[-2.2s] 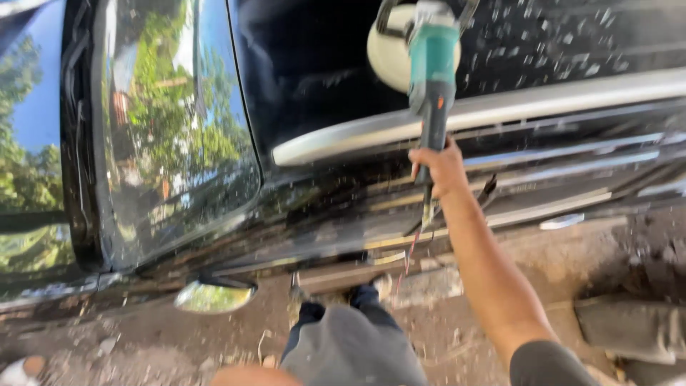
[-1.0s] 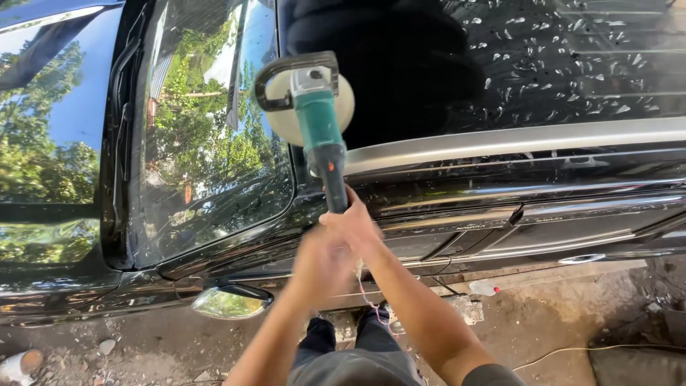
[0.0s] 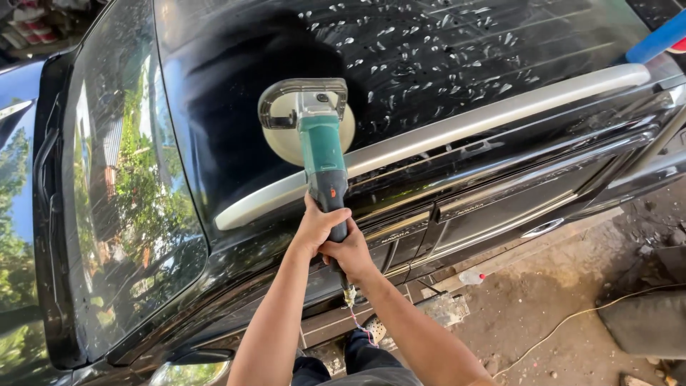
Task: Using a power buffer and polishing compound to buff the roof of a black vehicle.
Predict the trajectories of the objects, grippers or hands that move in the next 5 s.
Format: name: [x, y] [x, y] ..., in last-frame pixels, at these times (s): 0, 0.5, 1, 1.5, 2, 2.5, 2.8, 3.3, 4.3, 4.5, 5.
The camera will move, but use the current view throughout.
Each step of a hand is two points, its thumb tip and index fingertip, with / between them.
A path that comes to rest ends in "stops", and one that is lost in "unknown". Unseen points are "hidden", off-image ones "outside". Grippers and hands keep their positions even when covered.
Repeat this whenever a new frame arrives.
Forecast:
teal power buffer with cream pad: [322, 149] [375, 144] [299, 169] [221, 180] [280, 168] [387, 155] [450, 136] [460, 132] [300, 158] [333, 151] [490, 119]
left hand: [346, 210]/[319, 186] [388, 208]/[358, 175] [320, 233]/[299, 202] [261, 234]/[232, 214] [312, 227]/[279, 204] [412, 218]/[373, 187] [469, 199]/[427, 170] [473, 198]/[435, 165] [336, 215]/[300, 198] [363, 210]/[327, 190] [498, 186]/[458, 154]
right hand: [317, 246]/[326, 222] [354, 236]/[363, 216] [292, 264]/[301, 241] [241, 274]/[246, 250] [289, 265]/[294, 243] [383, 249]/[388, 229] [434, 230]/[438, 210] [437, 220]/[445, 205] [314, 255]/[316, 232] [338, 249]/[342, 226] [464, 213]/[469, 195]

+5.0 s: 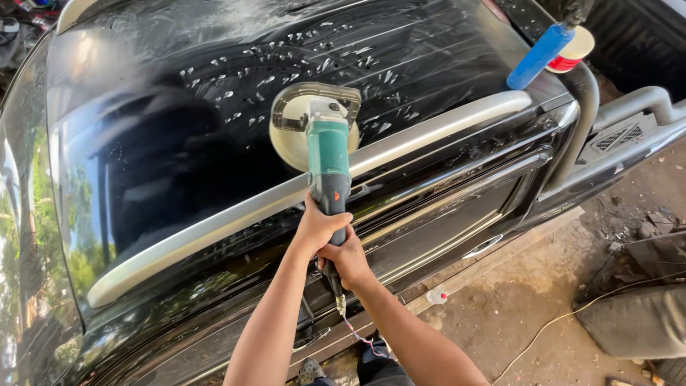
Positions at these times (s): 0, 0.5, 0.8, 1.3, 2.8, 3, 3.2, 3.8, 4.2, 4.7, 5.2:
teal power buffer with cream pad: [328, 152] [417, 114] [411, 116] [298, 156] [82, 231] [136, 200] [191, 177] [315, 118] [374, 82] [330, 94] [212, 148]
left hand: [347, 215]/[316, 188] [427, 174]/[396, 153] [424, 178]/[394, 157] [329, 212]/[297, 194] [140, 272]/[120, 267] [186, 246]/[163, 239] [233, 225]/[211, 218] [347, 168]/[317, 162] [400, 132]/[366, 130] [348, 111]/[345, 117] [233, 165]/[238, 167]
right hand: [315, 248]/[324, 228] [395, 197]/[402, 184] [393, 202]/[400, 188] [303, 248]/[309, 227] [118, 326]/[124, 298] [166, 295]/[172, 270] [213, 270]/[218, 248] [323, 207]/[327, 188] [375, 163]/[379, 151] [346, 181]/[350, 166] [237, 230]/[238, 222]

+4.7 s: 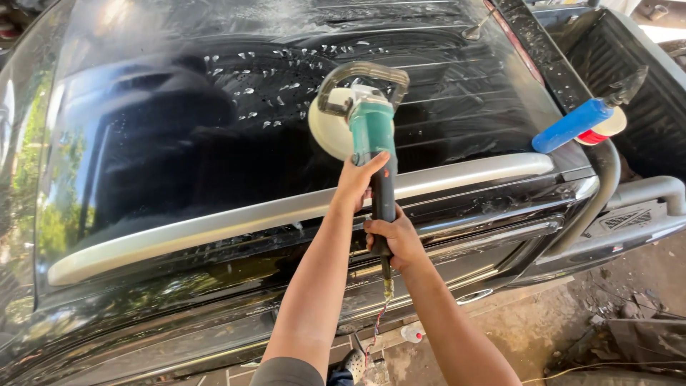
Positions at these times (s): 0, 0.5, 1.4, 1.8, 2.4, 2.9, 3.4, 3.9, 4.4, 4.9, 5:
teal power buffer with cream pad: [373, 132] [241, 155] [142, 167] [238, 150] [355, 125] [315, 132] [190, 134] [198, 126] [293, 112] [265, 106] [231, 106]
left hand: [387, 154]/[381, 156] [257, 176]/[261, 177] [161, 188]/[173, 189] [250, 172]/[255, 176] [208, 192]/[199, 192] [216, 197]/[208, 195] [218, 199]/[214, 201] [216, 203]/[212, 212] [226, 205]/[220, 220] [217, 212]/[208, 229] [210, 213]/[201, 229]
right hand: [367, 223]/[374, 207] [244, 247]/[247, 236] [159, 258]/[161, 253] [238, 241]/[240, 236] [337, 208]/[338, 202] [299, 218]/[303, 210] [202, 229]/[206, 218] [210, 221]/[212, 213] [290, 197]/[291, 191] [260, 191]/[264, 184] [233, 194]/[238, 187]

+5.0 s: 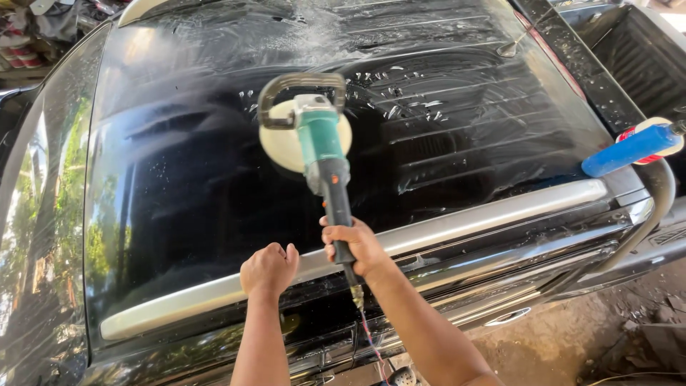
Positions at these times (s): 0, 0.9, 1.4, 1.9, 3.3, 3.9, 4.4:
teal power buffer with cream pad: [320, 139] [286, 134] [383, 115] [418, 110] [222, 124] [354, 94] [354, 80]
left hand: [291, 246]/[282, 263] [285, 246]/[273, 262] [285, 246]/[277, 263] [284, 248]/[277, 265] [276, 257]/[266, 270] stops
right hand: [328, 230]/[326, 221] [298, 225]/[296, 216] [375, 197]/[372, 190] [398, 185]/[397, 180] [246, 205]/[245, 201] [353, 168]/[350, 165] [350, 145]/[351, 147]

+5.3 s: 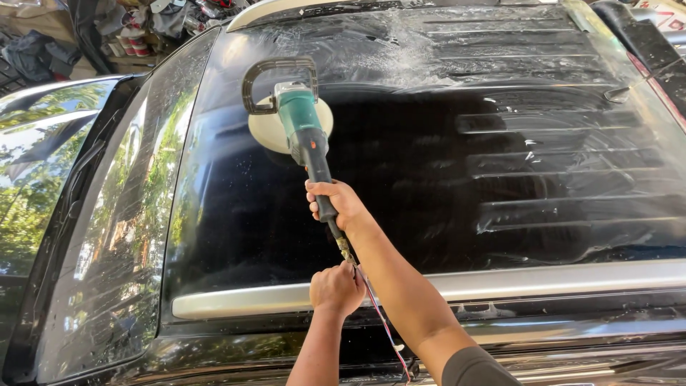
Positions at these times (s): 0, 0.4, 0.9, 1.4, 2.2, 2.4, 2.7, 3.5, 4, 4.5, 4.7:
teal power buffer with cream pad: [300, 115] [368, 109] [474, 97] [489, 97] [312, 113] [309, 123] [353, 122] [450, 126] [365, 145] [378, 159] [430, 154]
right hand: [309, 185]/[309, 185] [365, 176]/[363, 177] [455, 158]/[455, 163] [466, 153]/[465, 156] [322, 181]/[323, 182] [324, 195]/[322, 193] [356, 195]/[353, 192] [426, 195]/[423, 191] [366, 225]/[363, 219] [385, 245]/[378, 237] [426, 238]/[418, 231]

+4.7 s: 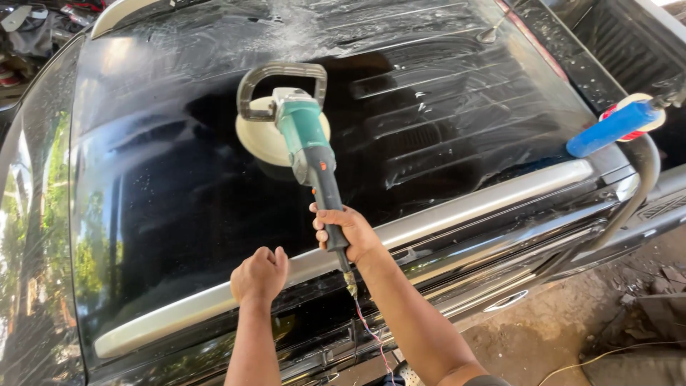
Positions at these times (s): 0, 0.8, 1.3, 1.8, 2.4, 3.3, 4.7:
teal power buffer with cream pad: [303, 130] [456, 83] [426, 104] [440, 118] [508, 99] [343, 113] [360, 69]
left hand: [280, 250]/[271, 268] [287, 244]/[284, 264] [288, 241]/[283, 258] [285, 238]/[281, 254] [290, 238]/[289, 254] [286, 251]/[281, 265] [284, 251]/[284, 270]
right hand: [320, 213]/[314, 208] [442, 153]/[435, 152] [449, 177]/[436, 176] [517, 161]/[488, 176] [570, 141]/[547, 155] [374, 191]/[365, 193] [355, 141]/[353, 141]

